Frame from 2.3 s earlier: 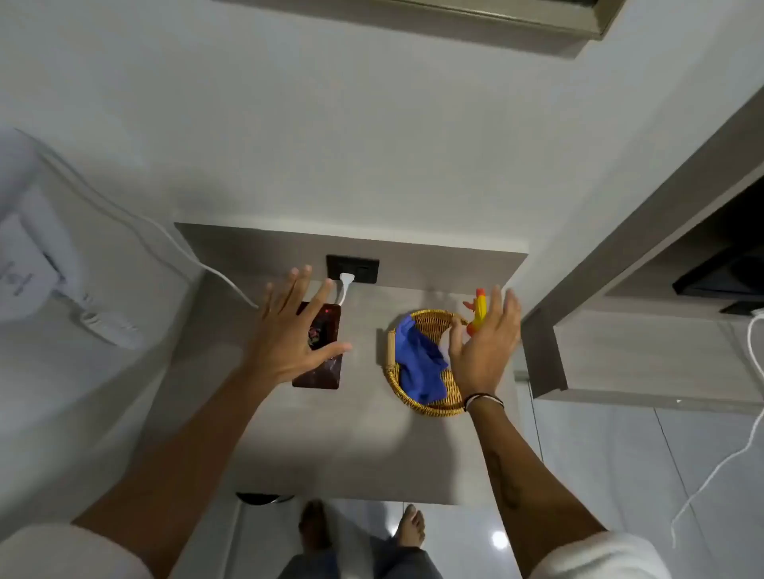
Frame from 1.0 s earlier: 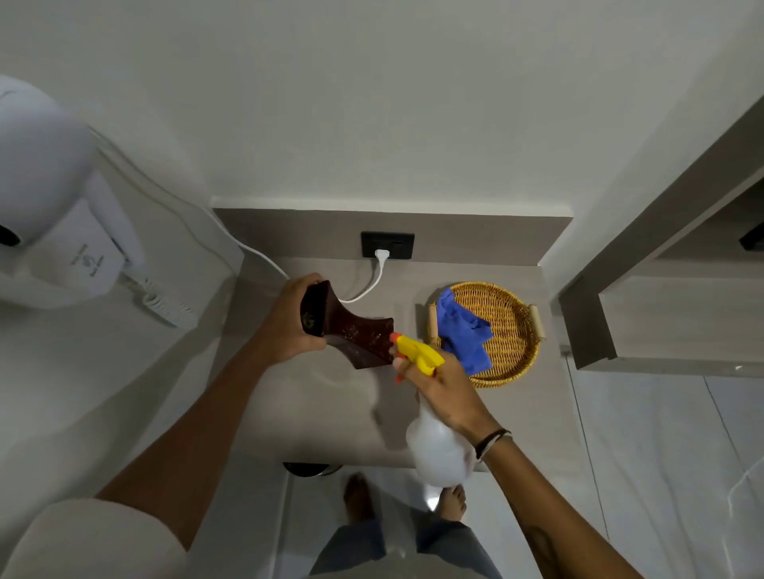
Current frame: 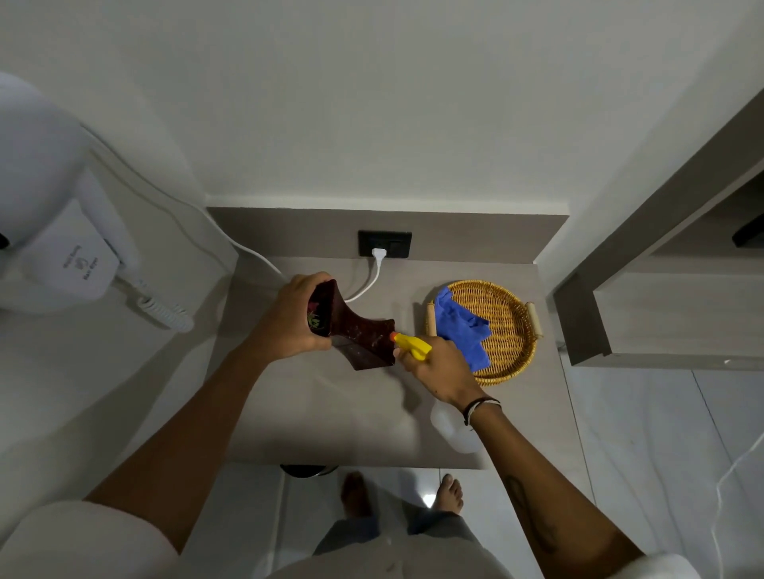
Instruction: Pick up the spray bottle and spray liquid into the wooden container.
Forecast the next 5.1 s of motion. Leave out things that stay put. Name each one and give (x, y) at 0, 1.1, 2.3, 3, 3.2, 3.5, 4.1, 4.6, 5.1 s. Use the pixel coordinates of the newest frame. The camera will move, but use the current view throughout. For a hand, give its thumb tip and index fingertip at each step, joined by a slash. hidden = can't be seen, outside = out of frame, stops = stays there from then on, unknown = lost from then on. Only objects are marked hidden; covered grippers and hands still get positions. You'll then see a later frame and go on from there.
dark red wooden container: (351, 330) (360, 347) (375, 346) (348, 337) (349, 339) (357, 340) (370, 350) (352, 345) (358, 348)
white spray bottle with yellow nozzle: (444, 404) (448, 402) (469, 408) (428, 404) (427, 401) (446, 406) (460, 415) (428, 408) (462, 420)
left hand: (334, 348)/(330, 283) (342, 364)/(348, 296) (369, 388)/(399, 292) (327, 360)/(323, 294) (328, 359)/(324, 292) (346, 356)/(330, 292) (351, 386)/(404, 310) (328, 360)/(333, 295) (332, 361)/(339, 297)
right hand: (397, 346)/(397, 346) (407, 352)/(405, 344) (430, 354)/(435, 357) (382, 352)/(382, 350) (379, 348)/(369, 341) (405, 353)/(413, 362) (423, 363)/(424, 360) (385, 358)/(403, 374) (424, 369)/(430, 373)

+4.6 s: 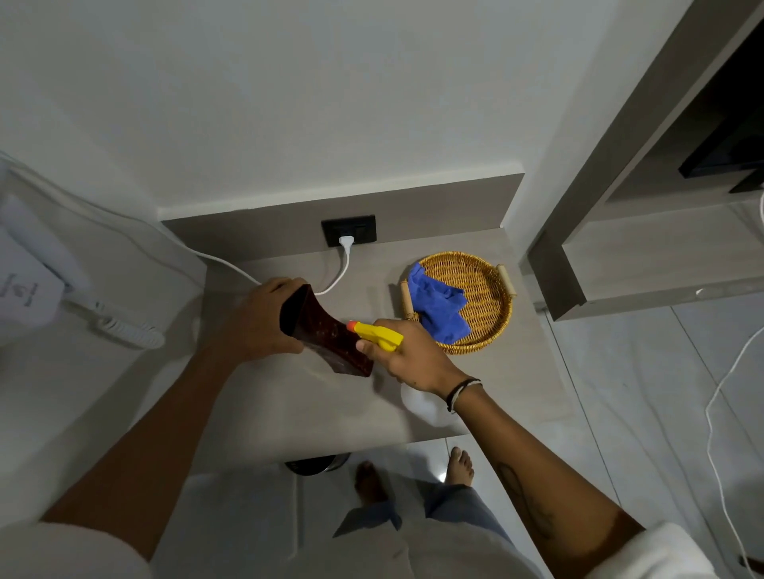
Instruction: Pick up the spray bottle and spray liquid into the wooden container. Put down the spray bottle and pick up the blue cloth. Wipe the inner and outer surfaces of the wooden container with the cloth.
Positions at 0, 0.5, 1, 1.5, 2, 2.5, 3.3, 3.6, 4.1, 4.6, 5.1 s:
dark red wooden container: (326, 333) (332, 335) (338, 339) (341, 342) (346, 339) (343, 337) (343, 335) (337, 338) (319, 351) (310, 355) (310, 352)
white spray bottle with yellow nozzle: (412, 382) (449, 388) (488, 290) (486, 291) (491, 295) stops
blue cloth: (437, 304) (437, 304) (437, 304) (437, 304) (437, 304) (437, 304) (423, 270) (427, 272) (288, 353) (287, 358) (296, 351)
left hand: (304, 351)/(302, 287) (308, 352)/(308, 289) (313, 367)/(347, 313) (307, 374)/(354, 326) (354, 360)/(352, 297) (347, 356)/(332, 289) (346, 357)/(334, 290) (337, 361)/(329, 299) (296, 378)/(294, 327) (293, 393)/(279, 333) (298, 390)/(285, 327)
right hand: (359, 339)/(378, 352) (402, 344)/(408, 347) (477, 249)/(482, 238) (483, 260)/(497, 241) (492, 272)/(537, 239) (422, 307)/(422, 275) (433, 290)/(429, 266) (445, 280)/(444, 245) (328, 376)/(300, 329) (323, 386)/(298, 350) (329, 385)/(307, 341)

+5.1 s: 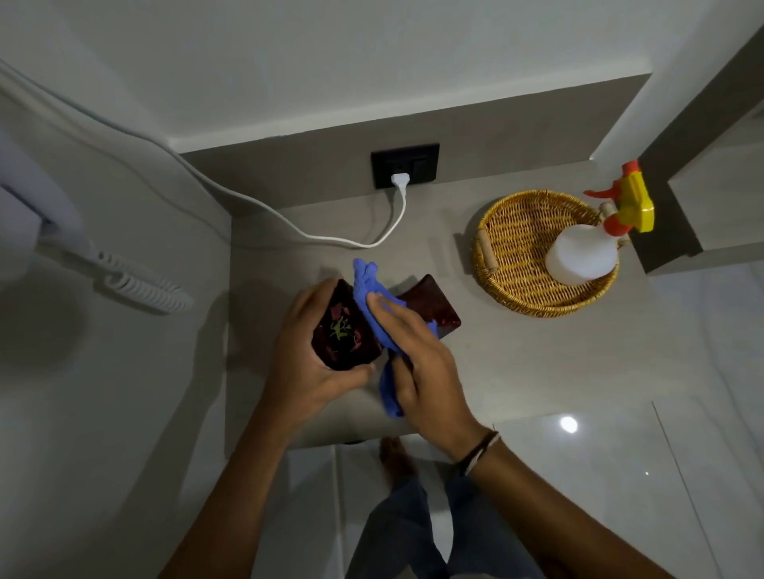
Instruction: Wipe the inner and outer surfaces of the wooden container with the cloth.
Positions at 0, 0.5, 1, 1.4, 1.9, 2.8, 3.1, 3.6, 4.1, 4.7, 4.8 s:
dark red wooden container: (386, 318) (375, 311) (377, 312) (377, 314) (371, 324) (376, 318) (377, 318) (377, 314) (377, 311) (391, 311) (382, 311)
blue cloth: (384, 316) (451, 336) (415, 319) (409, 302) (333, 282) (363, 273) (408, 299) (391, 265) (380, 239) (364, 281) (392, 263)
left hand: (373, 366)/(351, 285) (359, 333)/(321, 274) (364, 371)/(321, 281) (359, 368)/(326, 287) (353, 378)/(325, 294) (356, 371)/(326, 285) (353, 320)/(328, 283) (369, 357)/(327, 264) (368, 344)/(332, 263) (377, 333)/(342, 262) (372, 339)/(335, 262)
right hand: (407, 359)/(377, 303) (475, 333)/(478, 294) (472, 315)/(462, 276) (471, 324)/(470, 278) (426, 339)/(411, 293) (444, 331)/(426, 288) (470, 320)/(463, 283) (460, 294)/(446, 266) (449, 309)/(447, 257) (391, 349)/(377, 295) (421, 342)/(406, 292)

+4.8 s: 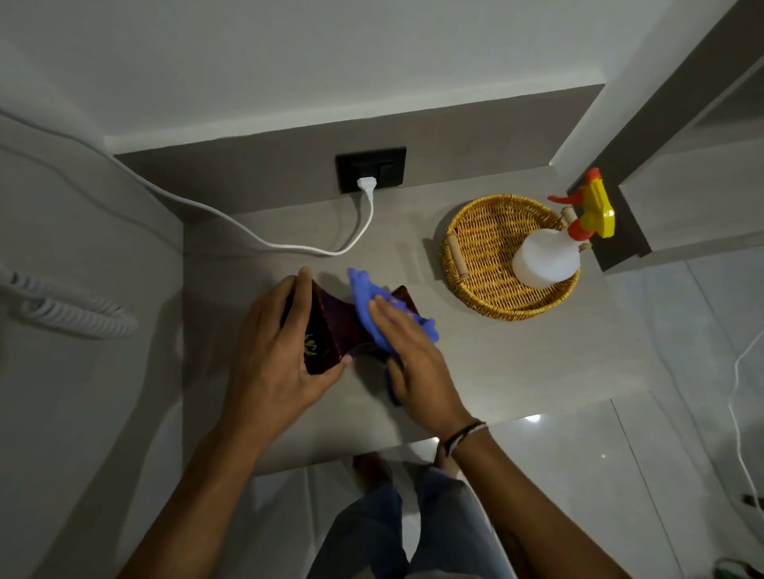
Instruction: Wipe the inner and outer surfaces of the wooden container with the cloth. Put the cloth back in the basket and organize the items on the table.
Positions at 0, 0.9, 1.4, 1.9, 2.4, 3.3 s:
dark red wooden container: (353, 326) (352, 329) (358, 328) (352, 330) (368, 323) (367, 293)
blue cloth: (380, 313) (418, 329) (417, 310) (394, 311) (411, 317) (477, 238)
left hand: (344, 355)/(301, 275) (365, 382)/(298, 247) (340, 379)/(301, 272) (328, 377)/(307, 299) (346, 364)/(327, 289) (394, 292)/(341, 234)
right hand: (396, 355)/(378, 304) (431, 319)/(415, 297) (432, 302)/(421, 274) (415, 347)/(404, 298) (431, 341)/(414, 296) (466, 272)/(469, 233)

